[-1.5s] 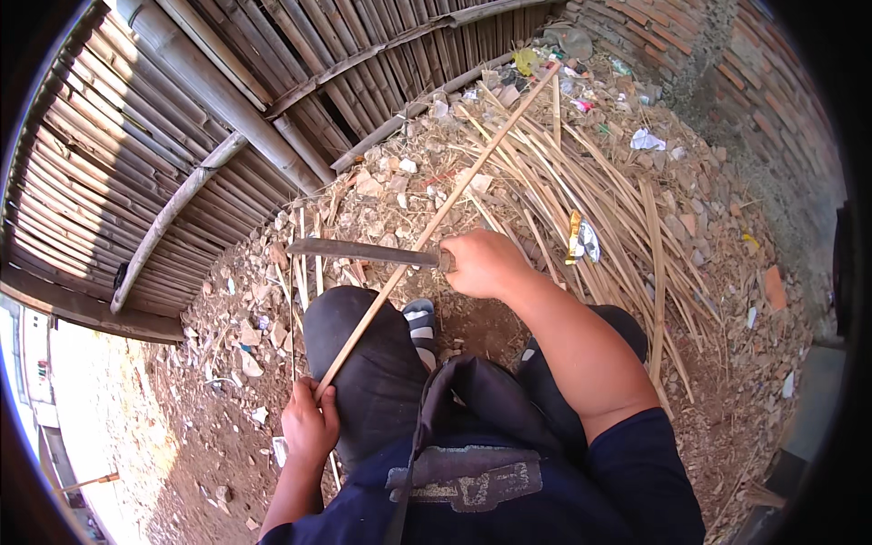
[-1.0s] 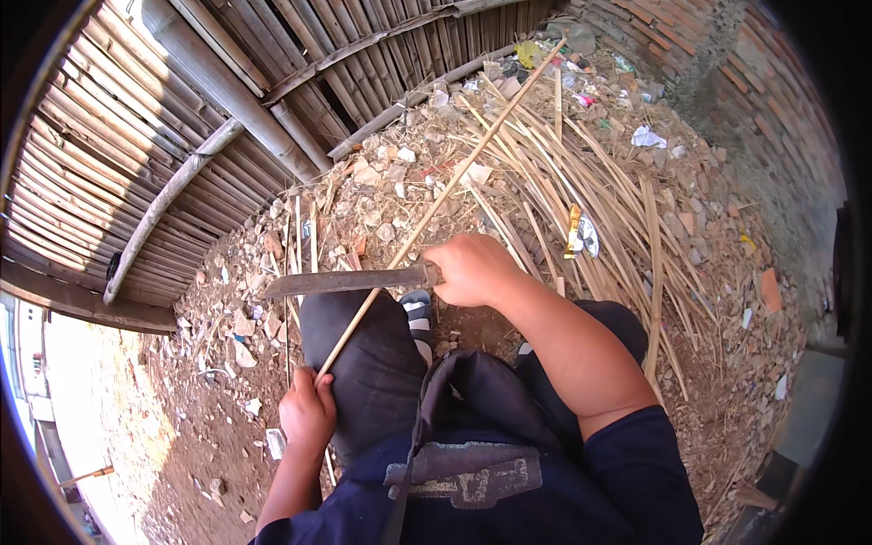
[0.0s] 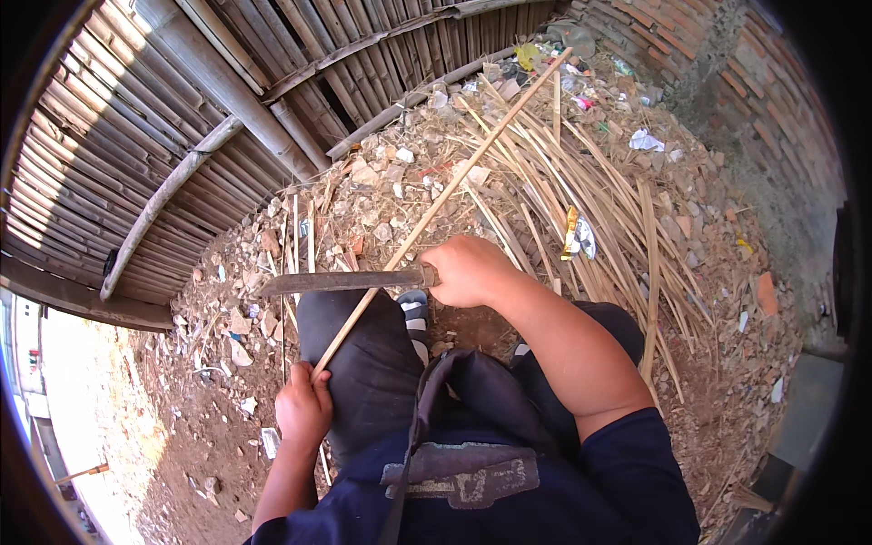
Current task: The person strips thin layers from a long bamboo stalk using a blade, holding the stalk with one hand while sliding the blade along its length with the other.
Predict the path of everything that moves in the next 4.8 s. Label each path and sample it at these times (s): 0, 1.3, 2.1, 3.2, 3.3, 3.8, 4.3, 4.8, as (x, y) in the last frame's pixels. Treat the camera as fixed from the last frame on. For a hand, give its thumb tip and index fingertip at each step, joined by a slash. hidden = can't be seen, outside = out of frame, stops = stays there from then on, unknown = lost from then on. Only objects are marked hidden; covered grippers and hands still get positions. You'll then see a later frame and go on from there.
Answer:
machete with wooden handle: (362, 279) (376, 237) (380, 231) (386, 219) (377, 232) (373, 242) (381, 239) (368, 258)
right hand: (440, 284)/(437, 269) (447, 264)/(443, 245) (450, 260)/(450, 244) (455, 253)/(455, 239) (451, 259)/(451, 246) (451, 265)/(451, 252) (458, 259)/(450, 243) (448, 269)/(445, 256)

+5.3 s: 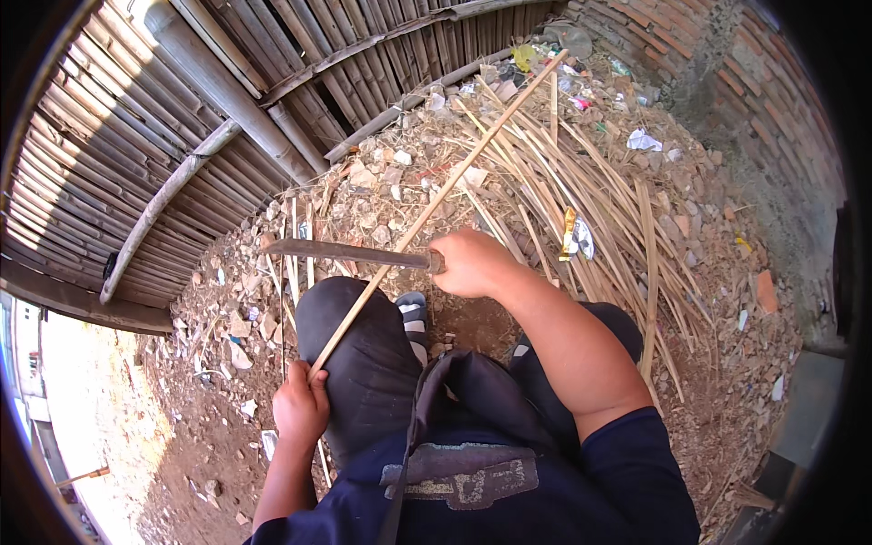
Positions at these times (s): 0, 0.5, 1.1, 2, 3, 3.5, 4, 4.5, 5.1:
machete with wooden handle: (365, 253) (385, 218) (394, 205) (379, 230) (378, 232) (378, 238) (376, 242) (426, 181) (368, 246)
right hand: (444, 272)/(442, 260) (451, 256)/(454, 237) (457, 249)/(458, 233) (449, 259)/(448, 252) (448, 259)/(448, 250) (452, 262)/(451, 241) (449, 264)/(447, 251) (474, 227)/(475, 221) (443, 262)/(442, 251)

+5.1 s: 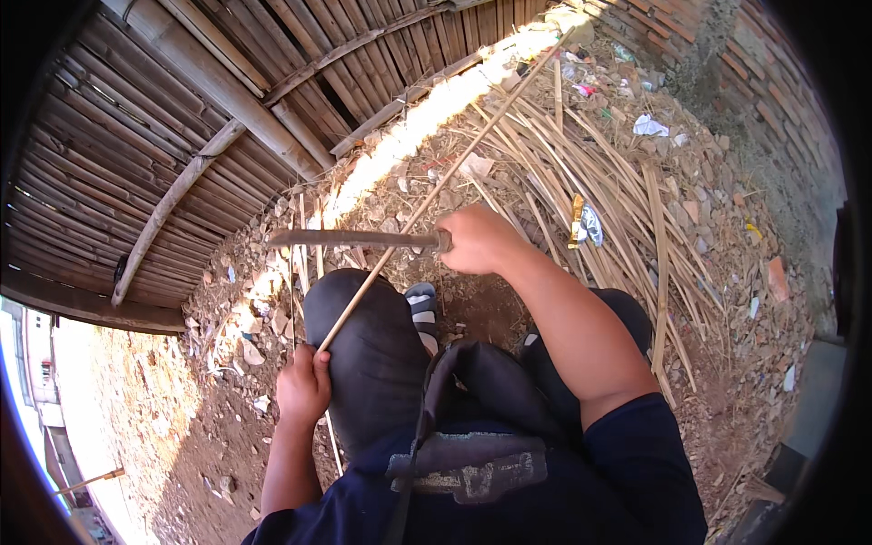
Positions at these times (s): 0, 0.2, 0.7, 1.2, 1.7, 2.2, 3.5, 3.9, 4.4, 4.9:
long thin bamboo strip: (433, 193) (428, 189) (437, 193) (430, 195) (442, 197) (430, 198) (456, 185) (476, 162) (454, 199) (411, 211)
machete with wooden handle: (373, 238) (384, 213) (365, 261) (427, 165) (390, 247) (404, 196) (519, 97) (537, 90) (404, 146) (383, 257)
left hand: (324, 353)/(313, 360) (322, 351)/(312, 357) (323, 352)/(313, 357) (322, 349)/(311, 356) (317, 350)/(307, 363) (321, 360)/(313, 372) (307, 399)/(304, 410) (337, 378)/(311, 363) (344, 356)/(337, 357) (335, 378)/(328, 388)
right hand: (449, 252)/(448, 241) (453, 246)/(452, 234) (447, 251)/(447, 243) (475, 225)/(476, 213) (461, 259)/(456, 239) (459, 237)/(464, 219) (478, 160)/(482, 161) (486, 156)/(493, 160) (468, 218)/(477, 203) (455, 276)/(458, 256)

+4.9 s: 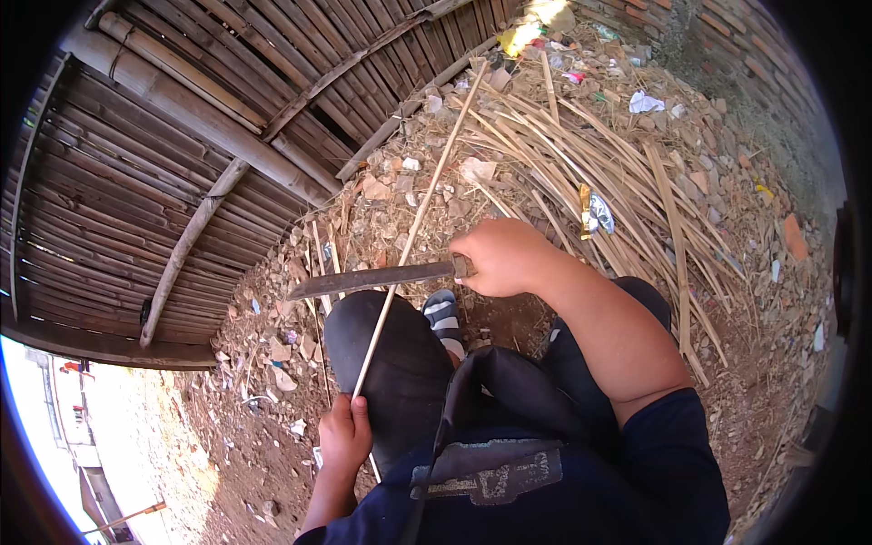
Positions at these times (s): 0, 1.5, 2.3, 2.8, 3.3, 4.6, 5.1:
long thin bamboo strip: (416, 226) (427, 245) (436, 237) (439, 246) (440, 249) (434, 241) (429, 233)
machete with wooden handle: (392, 275) (405, 222) (391, 303) (398, 301) (403, 292) (404, 261) (421, 202)
right hand: (465, 285)/(465, 264) (474, 250)/(480, 239) (472, 280)/(466, 274) (472, 279)/(471, 264) (477, 280)/(474, 262) (476, 263)/(480, 251) (486, 235)/(483, 219)

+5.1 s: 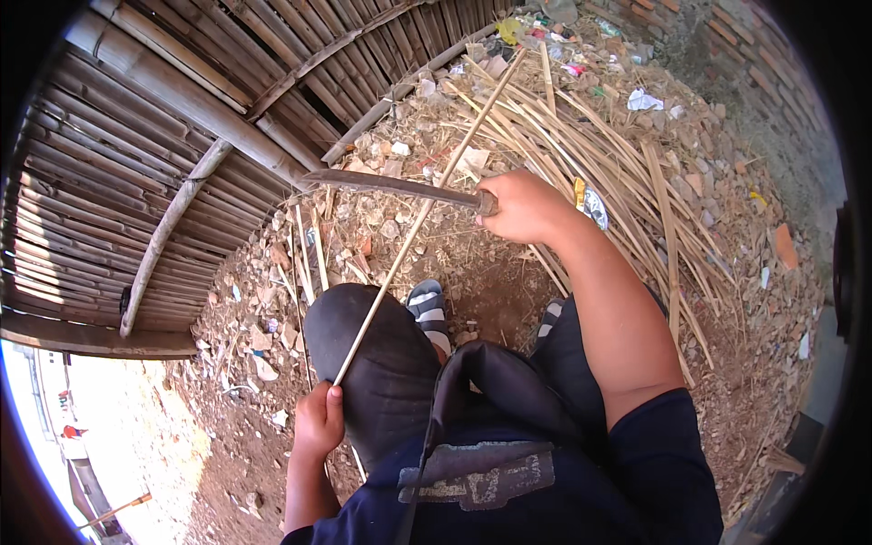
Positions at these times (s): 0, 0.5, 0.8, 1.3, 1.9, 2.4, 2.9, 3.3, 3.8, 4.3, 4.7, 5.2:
long thin bamboo strip: (418, 222) (420, 216) (404, 206) (406, 225) (398, 225) (385, 227) (394, 226) (406, 235) (415, 228) (414, 220) (415, 247) (414, 234)
machete with wooden handle: (411, 189) (408, 193) (425, 155) (416, 182) (440, 124) (455, 110) (509, 84) (426, 182) (448, 147) (433, 161) (449, 140) (444, 148)
left hand: (336, 386)/(333, 404) (322, 378)/(331, 407) (320, 377)/(330, 406) (322, 406)/(320, 419) (315, 405)/(313, 415) (302, 406)/(301, 415) (294, 410)/(294, 420) (311, 402)/(311, 410) (331, 397)/(327, 405) (331, 394)/(328, 405) stops
right hand: (480, 228)/(477, 210) (483, 224)/(481, 212) (487, 202)/(487, 196) (488, 217)/(484, 207) (486, 189)/(490, 180) (506, 172)/(509, 159) (529, 153)/(537, 147) (494, 213)/(498, 197) (496, 218)/(494, 198) (487, 215)/(490, 203) (496, 202)/(500, 193) (498, 206)/(501, 197)

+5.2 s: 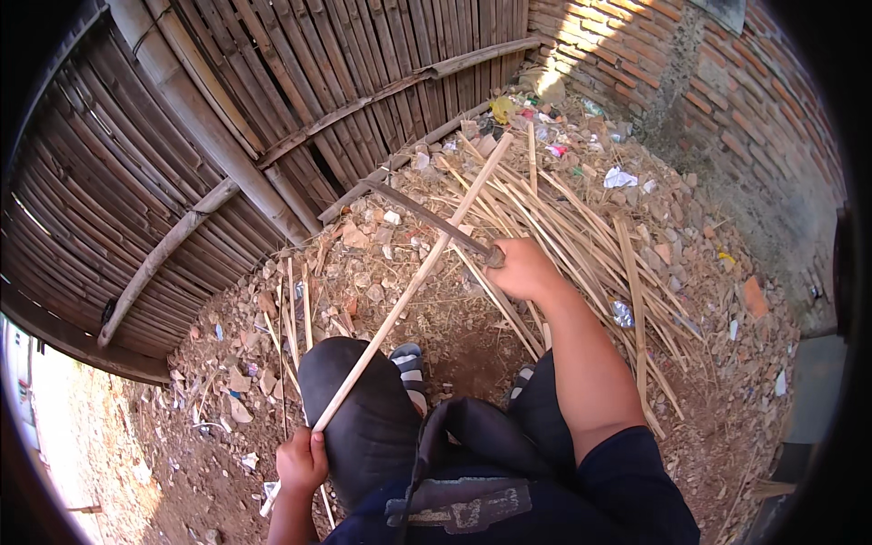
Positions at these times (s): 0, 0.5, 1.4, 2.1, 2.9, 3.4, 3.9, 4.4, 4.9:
long thin bamboo strip: (405, 298) (396, 303) (396, 317) (393, 279) (411, 324) (392, 337) (395, 322) (389, 302) (392, 322)
machete with wooden handle: (440, 225) (435, 224) (420, 244) (419, 243) (395, 297) (416, 267) (419, 246) (391, 273) (392, 300)
left hand: (317, 433)/(312, 444) (318, 432)/(311, 444) (315, 431)/(305, 443) (314, 424)/(308, 434) (326, 436)/(316, 446) (328, 432)/(317, 442) (326, 435)/(315, 445) (320, 435)/(311, 445) (303, 449)/(297, 460)
right hand: (482, 278)/(485, 271) (473, 278)/(477, 274) (474, 286)/(474, 279) (471, 290)/(470, 281) (464, 321)/(462, 304) (470, 300)/(472, 291) (471, 293)/(470, 284) (460, 291)/(460, 283) (462, 297)/(464, 292)

